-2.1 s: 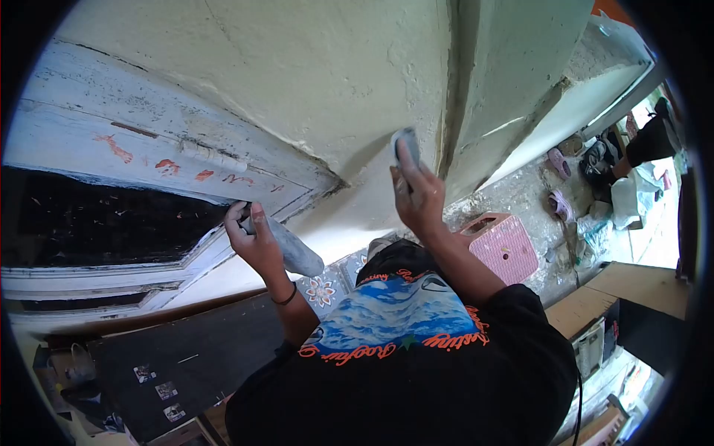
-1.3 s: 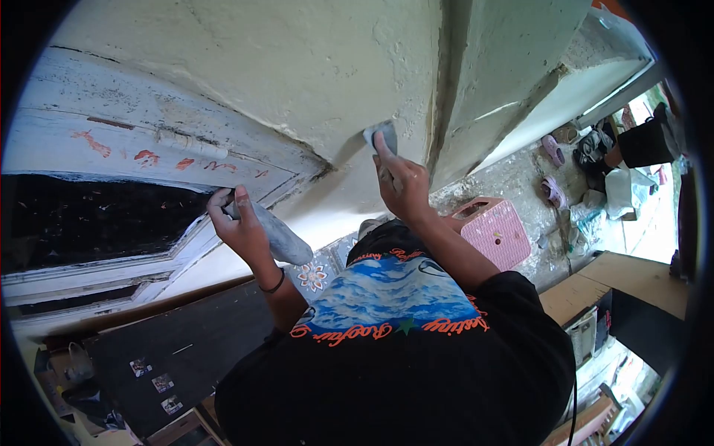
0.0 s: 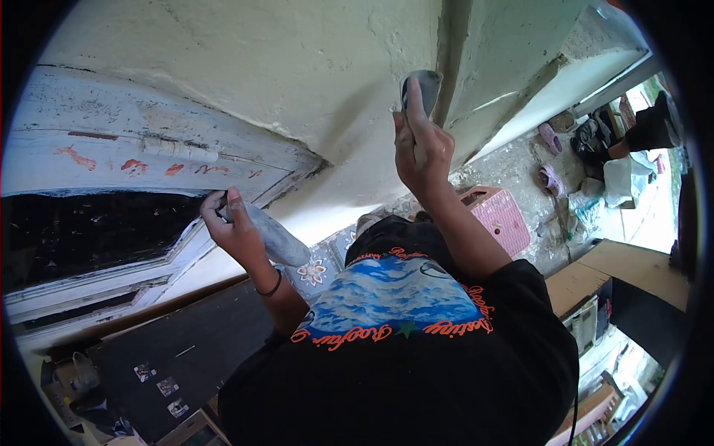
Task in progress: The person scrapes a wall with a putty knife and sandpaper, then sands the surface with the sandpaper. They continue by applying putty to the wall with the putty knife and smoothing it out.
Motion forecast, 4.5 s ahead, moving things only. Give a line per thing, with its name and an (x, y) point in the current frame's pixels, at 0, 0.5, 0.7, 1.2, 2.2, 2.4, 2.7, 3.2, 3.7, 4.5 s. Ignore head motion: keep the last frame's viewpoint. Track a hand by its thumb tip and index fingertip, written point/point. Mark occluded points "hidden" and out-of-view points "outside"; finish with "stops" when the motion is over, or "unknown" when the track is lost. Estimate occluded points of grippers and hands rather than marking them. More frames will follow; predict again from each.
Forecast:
small flat grey scraper blade: (421, 94) (403, 110) (393, 134) (412, 82) (404, 115) (405, 106) (401, 146) (410, 115) (420, 104) (398, 156)
right hand: (393, 136)/(392, 96) (397, 142)/(394, 104) (395, 165)/(388, 129) (398, 133)/(399, 81) (400, 140)/(395, 107) (396, 148)/(388, 111) (399, 163)/(392, 134) (407, 151)/(400, 117) (407, 144)/(404, 102) (402, 176)/(395, 141)

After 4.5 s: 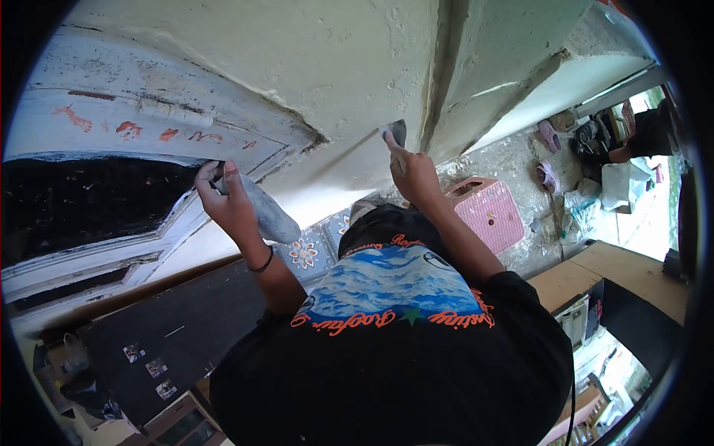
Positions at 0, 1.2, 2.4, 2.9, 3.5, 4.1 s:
small flat grey scraper blade: (395, 135) (350, 166) (273, 147) (158, 219) (190, 179) hidden
large grey putty trowel with handle: (263, 209) (336, 234) (332, 186) (382, 124) (391, 95) (418, 59)
left hand: (232, 161)/(221, 164) (354, 183)/(349, 162) (242, 159)/(248, 134) (161, 215)/(139, 212) (195, 169)/(159, 177) unknown
right hand: (397, 155)/(392, 119) (364, 204)/(353, 174) (334, 224)/(323, 183) (370, 152)/(369, 133) (373, 110)/(377, 104) (394, 82)/(397, 75)

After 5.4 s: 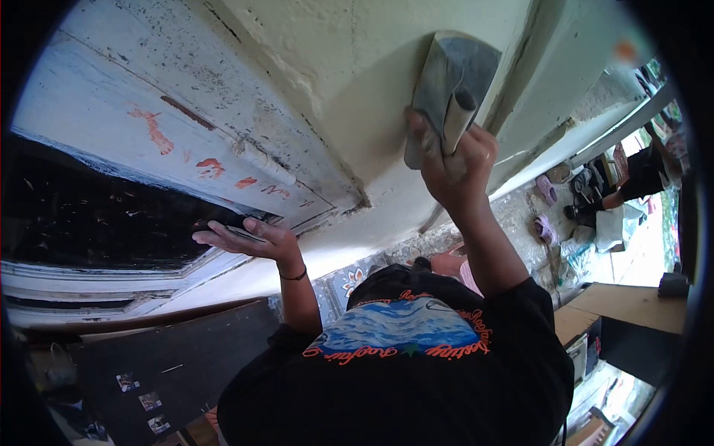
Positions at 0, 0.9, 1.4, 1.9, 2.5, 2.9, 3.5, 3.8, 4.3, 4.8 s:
small flat grey scraper blade: (243, 233) (234, 259) (232, 258) (222, 267) (237, 234) (241, 234) stops
large grey putty trowel with handle: (450, 98) (443, 251) (424, 246) (431, 207) (429, 162) (421, 152) (439, 121) (439, 116) (424, 144) (426, 105)
left hand: (250, 225)/(211, 225) (240, 254)/(239, 236) (240, 253)/(237, 236) (227, 254)/(224, 234) (242, 217)/(233, 204) (242, 217)/(235, 207) stops
right hand: (416, 135)/(418, 125) (430, 269)/(436, 256) (412, 259)/(419, 253) (423, 221)/(430, 208) (421, 182)/(425, 147) (412, 172)/(412, 135) (412, 157)/(421, 112) (411, 161)/(422, 111) (409, 160)/(414, 127) (391, 158)/(396, 104)

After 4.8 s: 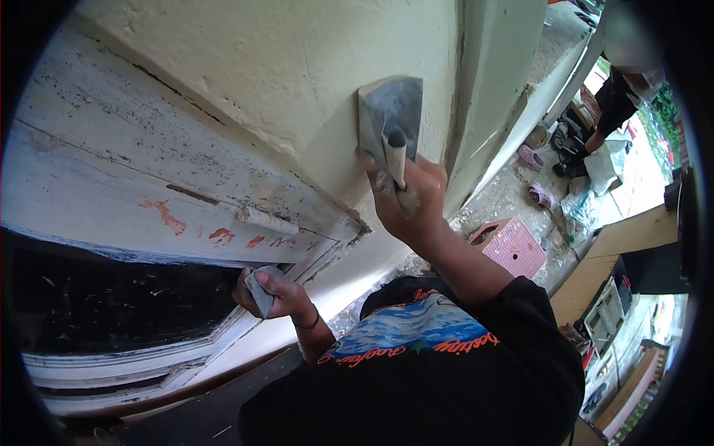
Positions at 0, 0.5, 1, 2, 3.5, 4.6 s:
small flat grey scraper blade: (263, 289) (264, 293) (266, 293) (266, 297) (266, 290) (258, 302)
large grey putty trowel with handle: (390, 129) (349, 128) (341, 51) outside outside (403, 140)
left hand: (258, 275)/(247, 270) (260, 283)/(250, 272) (264, 282)/(251, 271) (266, 286)/(253, 272) (267, 277)/(255, 269) (256, 296)/(250, 277)
right hand: (375, 185)/(365, 138) (355, 182)/(324, 124) (346, 151)/(312, 61) outside outside (388, 184)/(388, 130)

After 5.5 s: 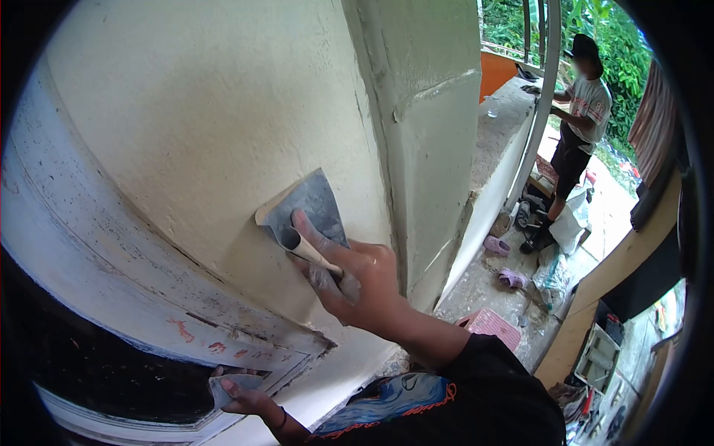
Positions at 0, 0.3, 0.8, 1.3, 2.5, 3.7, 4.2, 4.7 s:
small flat grey scraper blade: (232, 388) (233, 388) (236, 388) (237, 388) (238, 386) (256, 386) (316, 390) (323, 404)
large grey putty trowel with handle: (309, 226) (320, 229) (346, 219) (348, 271) (373, 305) (348, 285) (358, 377) (345, 422)
left hand: (224, 380)/(219, 370) (224, 381)/(223, 368) (225, 381)/(221, 369) (225, 381)/(220, 369) (227, 381)/(224, 368) (252, 376)/(248, 367) (319, 385)/(310, 364) (333, 404)/(335, 397)
right hand: (315, 277)/(302, 219) (318, 261)/(318, 210) (336, 263)/(335, 219) (336, 286)/(337, 255) (367, 310)/(365, 292) (343, 316)/(340, 292) (357, 385)/(356, 376) (349, 419)/(341, 401)

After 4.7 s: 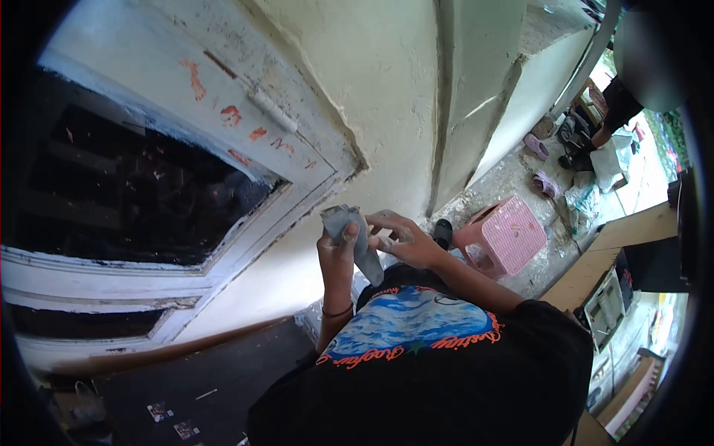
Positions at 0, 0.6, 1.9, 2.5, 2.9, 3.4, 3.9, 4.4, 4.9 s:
small flat grey scraper blade: (344, 226) (352, 263) (364, 247) (327, 270) (358, 224) (397, 188) (407, 190) (408, 185) (383, 195)
large grey putty trowel with handle: (366, 254) (331, 269) (284, 325) (241, 312) (239, 305) stops
left hand: (356, 225)/(358, 221) (349, 269)/(355, 268) (256, 318)/(264, 312) (228, 313)/(230, 308) (221, 304)/(224, 297) (237, 304)/(229, 298) (234, 288)/(229, 283) (229, 287)/(230, 283) (215, 297)/(221, 288)
right hand: (371, 246)/(365, 225) (358, 270)/(362, 256) (361, 248)/(361, 245) (326, 272)/(328, 263) (356, 220)/(361, 214) (402, 183)/(396, 182) (410, 185)/(407, 188) (410, 183)/(405, 189) (387, 189)/(385, 189)

